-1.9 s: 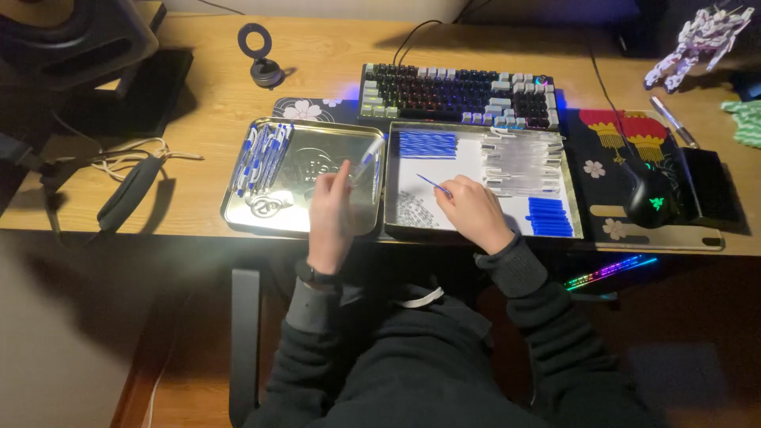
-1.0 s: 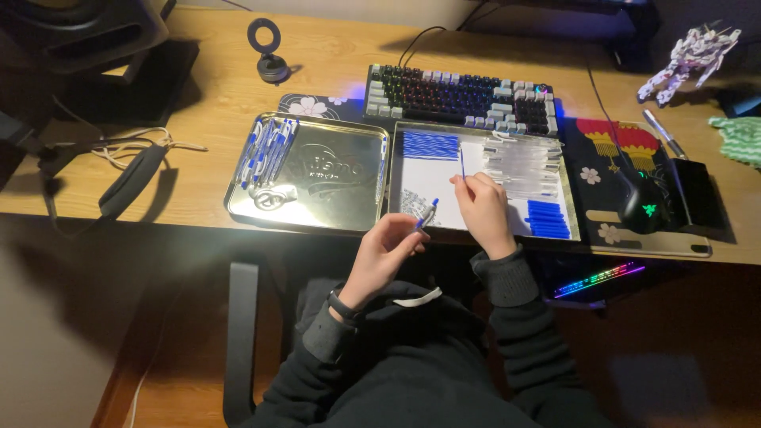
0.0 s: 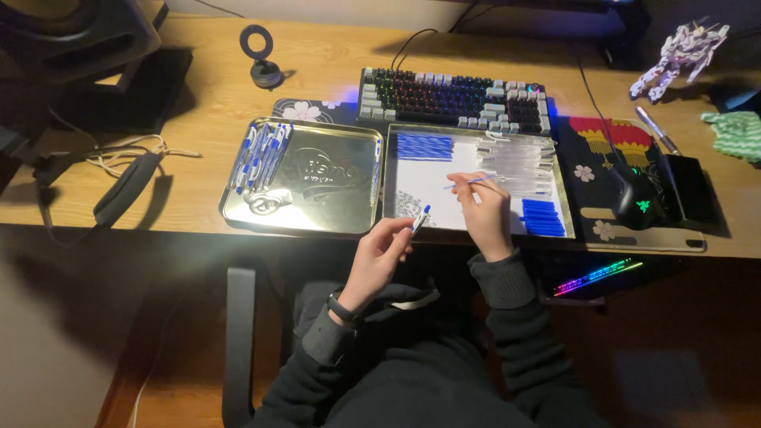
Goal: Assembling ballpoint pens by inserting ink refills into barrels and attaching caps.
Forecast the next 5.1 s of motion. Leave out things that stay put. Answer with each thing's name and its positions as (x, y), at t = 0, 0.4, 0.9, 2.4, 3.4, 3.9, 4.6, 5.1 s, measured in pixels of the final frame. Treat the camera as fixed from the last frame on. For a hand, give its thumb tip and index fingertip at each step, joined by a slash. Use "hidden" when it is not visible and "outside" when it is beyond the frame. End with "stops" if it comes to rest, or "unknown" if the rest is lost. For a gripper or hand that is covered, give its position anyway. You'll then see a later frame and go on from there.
blue ink refill used as a tool: (471, 182) (462, 245) (446, 254) (484, 245) (563, 223) (554, 227) (561, 235) (476, 267)
clear pen barrel with white clip: (419, 222) (397, 227) (400, 228) (432, 245) (437, 251) (435, 249) (428, 239) (429, 254)
blue pen plunger: (427, 209) (384, 203) (381, 207) (441, 240) (544, 213) (535, 220) (536, 223) hidden
left hand: (410, 230)/(416, 219) (398, 227)/(397, 215) (403, 228)/(398, 216) (434, 259)/(431, 245) (436, 261)/(442, 252) (435, 261)/(438, 254) (427, 251)/(431, 238) (418, 244)/(422, 231)
right hand: (454, 177)/(446, 181) (433, 234)/(418, 234) (420, 240)/(407, 235) (442, 235)/(437, 231) (544, 214)/(541, 211) (542, 230)/(540, 219) (546, 236)/(542, 226) (461, 268)/(453, 258)

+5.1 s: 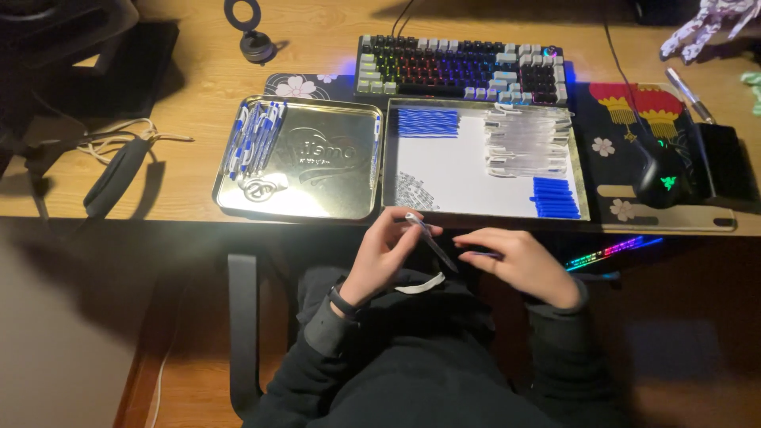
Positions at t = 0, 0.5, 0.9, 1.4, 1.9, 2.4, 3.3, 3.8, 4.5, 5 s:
blue ink refill used as a tool: (482, 253) (482, 231) (482, 215) (663, 147) (579, 130) (544, 126) (478, 154) (440, 170) (417, 159) hidden
clear pen barrel with white clip: (430, 241) (454, 228) (442, 209) (623, 117) (533, 110) (525, 113) hidden hidden hidden hidden
blue ink refill: hidden (449, 229) (440, 216) (448, 216) (448, 212) (446, 209) (478, 264) (468, 245) (424, 192) (409, 107)
left hand: (418, 230)/(423, 216) (423, 235)/(427, 226) (440, 238)/(444, 246) (436, 243)/(447, 242) (439, 240)/(450, 239) (437, 239)/(448, 239) (453, 285)/(461, 278) (449, 271)/(456, 268) (422, 226)/(439, 224) (429, 230)/(445, 232)
right hand: (465, 254)/(457, 244) (498, 231)/(493, 219) (439, 215)/(433, 201) (589, 126)/(584, 105) (546, 128)/(553, 119) (536, 142)/(536, 136) (455, 170)/(447, 170) (430, 190)/(435, 189) (422, 176)/(412, 163) (433, 117)/(430, 122)

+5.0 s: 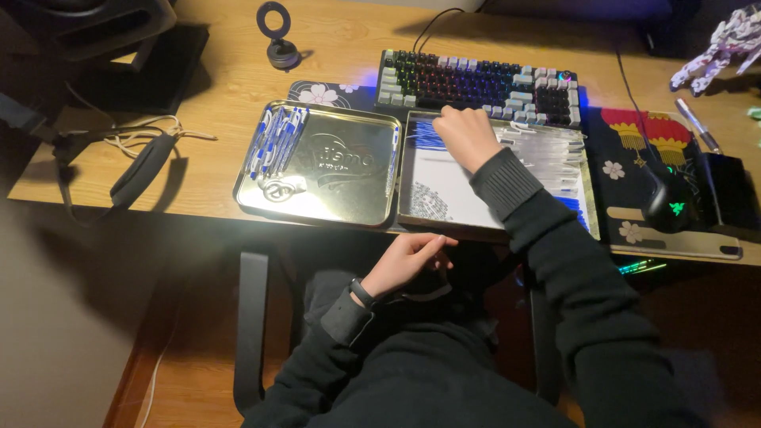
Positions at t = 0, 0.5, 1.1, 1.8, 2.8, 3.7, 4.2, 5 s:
blue ink refill used as a tool: hidden hidden (482, 149) (478, 163) (474, 234) (453, 242) stops
clear pen barrel with white clip: (394, 160) (394, 160) (390, 151) (386, 142) (413, 200) (407, 212) stops
blue pen plunger: hidden hidden hidden (394, 126) (423, 182) (390, 189) stops
left hand: (443, 238)/(458, 242) (444, 239)/(457, 245) (379, 152)/(387, 146) (378, 158)/(374, 152) (411, 213)/(409, 192) (408, 212)/(401, 197) stops
right hand: (450, 131)/(446, 135) (442, 133)/(439, 136) (466, 153)/(453, 166) (472, 153)/(456, 173) (446, 214)/(424, 211) (431, 226)/(416, 215) (428, 228)/(414, 216) (425, 229)/(412, 217)

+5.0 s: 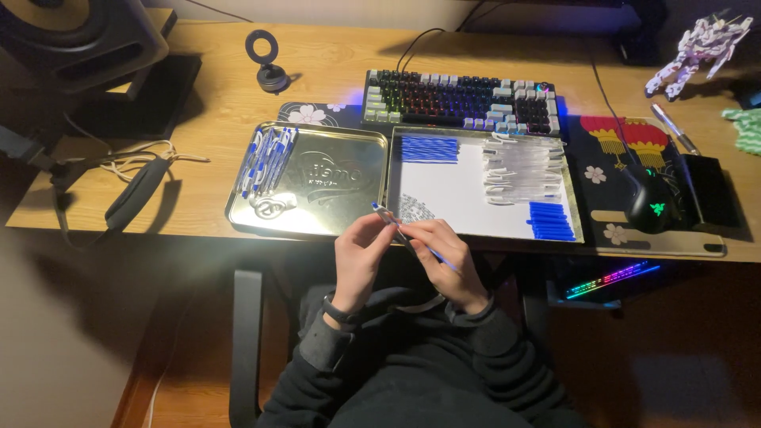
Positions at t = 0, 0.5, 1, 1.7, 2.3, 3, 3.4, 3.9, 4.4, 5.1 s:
blue ink refill used as a tool: (435, 253) (455, 238) (463, 228) (479, 240) (562, 191) (547, 202) (468, 270) (527, 212) (612, 129) (537, 136)
clear pen barrel with white clip: (396, 228) (403, 236) (410, 237) (436, 249) (442, 256) (434, 242) (433, 252) (450, 222) (571, 115) (521, 139)
blue pen plunger: (376, 207) (391, 222) (403, 223) (442, 241) (550, 186) (550, 209) (551, 208) hidden hidden hidden
left hand: (399, 226)/(393, 212) (409, 238)/(407, 225) (416, 242)/(412, 231) (436, 258)/(440, 252) (438, 267)/(444, 258) (434, 257)/(441, 231) (420, 242)/(423, 223) (433, 246)/(435, 244) (435, 258)/(441, 262) (433, 254)/(441, 255)
right hand: (411, 240)/(398, 230) (430, 229)/(413, 230) (449, 223)/(426, 226) (442, 235)/(436, 233) (543, 188)/(545, 183) (548, 218)/(545, 209) (451, 276)/(442, 258) (446, 225)/(447, 216) (555, 127)/(545, 121) (530, 150)/(528, 147)

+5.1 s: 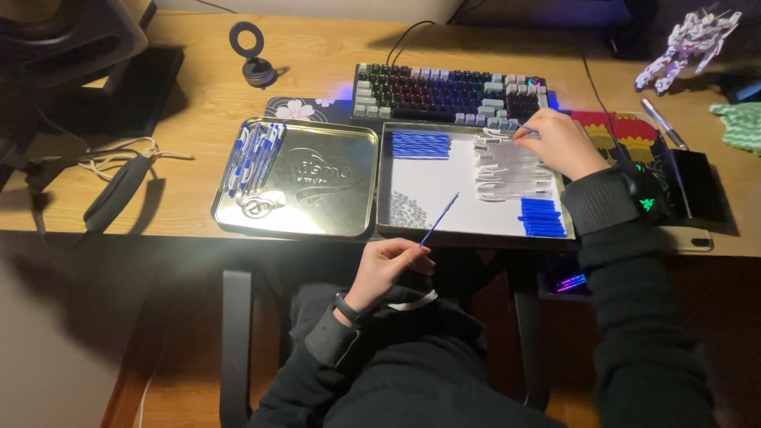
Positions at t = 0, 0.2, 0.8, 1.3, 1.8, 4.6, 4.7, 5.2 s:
blue ink refill used as a tool: (527, 128) (529, 129) (487, 166) (438, 174) (430, 214) (424, 175) stops
blue ink refill: (439, 220) (437, 218) (429, 213) (481, 285) (414, 209) hidden hidden hidden
left hand: (424, 249)/(432, 249) (423, 247)/(429, 248) (419, 245)/(425, 246) (445, 296)/(447, 293) (402, 231)/(417, 233) outside outside/(394, 417) (485, 317)/(499, 307)
right hand: (520, 143)/(518, 140) (523, 141)/(517, 137) (444, 181)/(434, 175) (436, 195)/(430, 185) (414, 222)/(400, 208) (417, 179)/(415, 178) stops

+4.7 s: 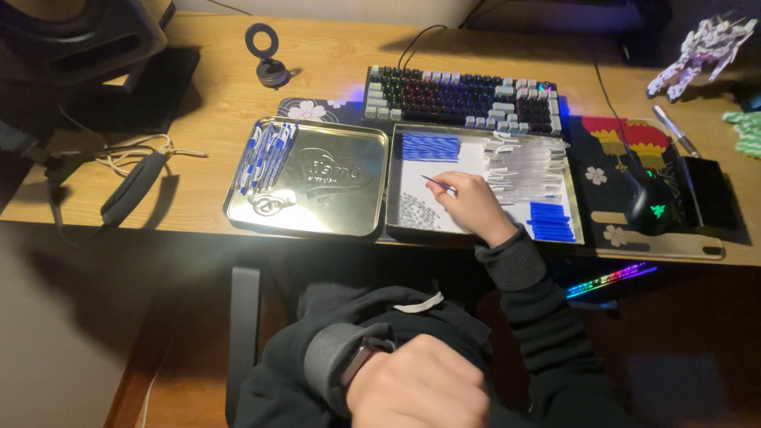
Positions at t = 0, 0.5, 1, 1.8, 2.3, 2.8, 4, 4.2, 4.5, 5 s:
blue ink refill used as a tool: (439, 183) (439, 183) (437, 185) (436, 186) (440, 183) (490, 233) (468, 245) (460, 251) (453, 261) (455, 264)
blue and white retractable pen: hidden hidden (283, 157) (291, 156) (334, 160) (448, 244) (406, 221) (408, 228) (404, 232) (400, 232)
left hand: outside (504, 328)/(519, 318) (341, 196)/(329, 190) (303, 184)/(295, 176) (318, 195)/(318, 185) (428, 256)/(442, 245) (404, 229)/(399, 210) (410, 232)/(407, 216) (409, 233)/(403, 218) (410, 235)/(400, 216)
right hand: (431, 186)/(429, 184) (432, 184)/(429, 185) (433, 189)/(429, 186) (432, 189)/(427, 186) (433, 184)/(428, 182) (456, 229)/(450, 226) (441, 230)/(425, 226) (430, 238)/(416, 231) (421, 244)/(411, 236) (420, 248)/(410, 241)

